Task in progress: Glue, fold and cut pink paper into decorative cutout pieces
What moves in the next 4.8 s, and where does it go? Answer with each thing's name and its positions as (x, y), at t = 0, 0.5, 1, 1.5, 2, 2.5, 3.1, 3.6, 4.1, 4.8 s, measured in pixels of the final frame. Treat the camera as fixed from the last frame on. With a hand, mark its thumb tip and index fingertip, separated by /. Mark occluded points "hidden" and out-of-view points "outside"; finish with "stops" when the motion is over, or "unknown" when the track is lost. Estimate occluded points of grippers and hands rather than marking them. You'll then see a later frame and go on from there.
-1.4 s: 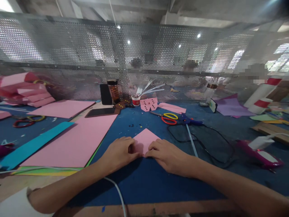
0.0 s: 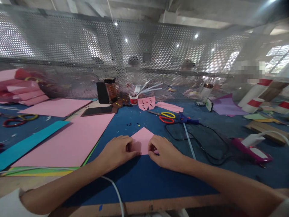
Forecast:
right hand: (152, 152)/(151, 151) (155, 152)/(151, 151) (159, 152)/(154, 151) (163, 152)/(157, 151) (166, 151)/(161, 151) (170, 151)/(163, 151) (175, 150)/(169, 153) (181, 151)/(171, 153) (181, 146)/(172, 151) (155, 153)/(148, 154)

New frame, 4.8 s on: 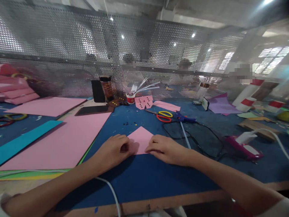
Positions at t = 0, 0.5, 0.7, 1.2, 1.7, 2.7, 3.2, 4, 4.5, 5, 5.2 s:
left hand: (133, 150)/(126, 151) (130, 152)/(138, 156) (129, 153)/(136, 156) (125, 154)/(133, 158) (120, 154)/(129, 158) (127, 153)/(130, 152) (123, 154)/(130, 152) (116, 154)/(127, 152) (123, 152)/(126, 151) (121, 151)/(124, 151) (122, 151)/(120, 150)

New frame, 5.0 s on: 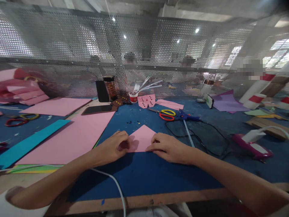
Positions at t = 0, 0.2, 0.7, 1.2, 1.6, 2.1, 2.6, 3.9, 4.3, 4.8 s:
left hand: (126, 149)/(127, 148) (126, 148)/(124, 148) (126, 148)/(124, 148) (126, 148)/(125, 147) (122, 149)/(123, 148) (120, 148)/(121, 148) (120, 149)/(120, 148) (108, 150)/(116, 148) (122, 147)/(123, 147) (129, 151)/(128, 151)

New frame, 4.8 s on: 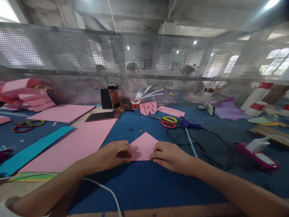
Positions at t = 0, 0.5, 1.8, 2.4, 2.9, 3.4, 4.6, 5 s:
folded pink paper triangle: (144, 148) (144, 146) (146, 146) (146, 135) (143, 124) (144, 136) stops
left hand: (131, 160)/(130, 159) (131, 157)/(132, 160) (137, 159)/(139, 159) (138, 141)/(142, 142) (134, 133)/(140, 132) (137, 145)/(139, 147) (136, 143)/(135, 147) (136, 145)/(134, 148)
right hand: (155, 161)/(150, 159) (155, 160)/(151, 159) (154, 158)/(149, 158) (155, 138)/(150, 138) (154, 133)/(153, 132) (157, 145)/(155, 146) (152, 146)/(153, 145) (150, 146)/(149, 147)

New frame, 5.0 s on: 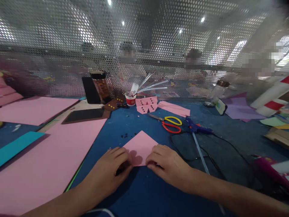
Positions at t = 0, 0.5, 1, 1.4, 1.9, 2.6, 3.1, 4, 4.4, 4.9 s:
left hand: (131, 163)/(128, 167) (134, 161)/(126, 167) (131, 162)/(125, 165) (124, 162)/(120, 166) (110, 165)/(112, 168) (103, 166)/(105, 168) (101, 166)/(103, 167) (104, 165)/(103, 165) (104, 164)/(104, 164) (104, 161)/(101, 166)
right hand: (149, 165)/(148, 166) (152, 164)/(153, 164) (157, 162)/(157, 163) (163, 161)/(163, 162) (171, 160)/(167, 162) (173, 160)/(171, 162) (173, 159)/(172, 161) (174, 158)/(172, 159) stops

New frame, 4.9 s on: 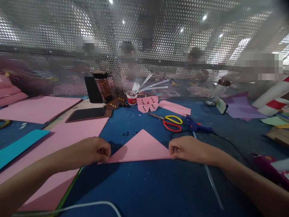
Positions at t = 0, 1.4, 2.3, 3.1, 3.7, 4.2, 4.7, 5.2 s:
right hand: (174, 156)/(173, 156) (173, 158)/(173, 155) (170, 155)/(173, 156) (157, 158)/(158, 157) stops

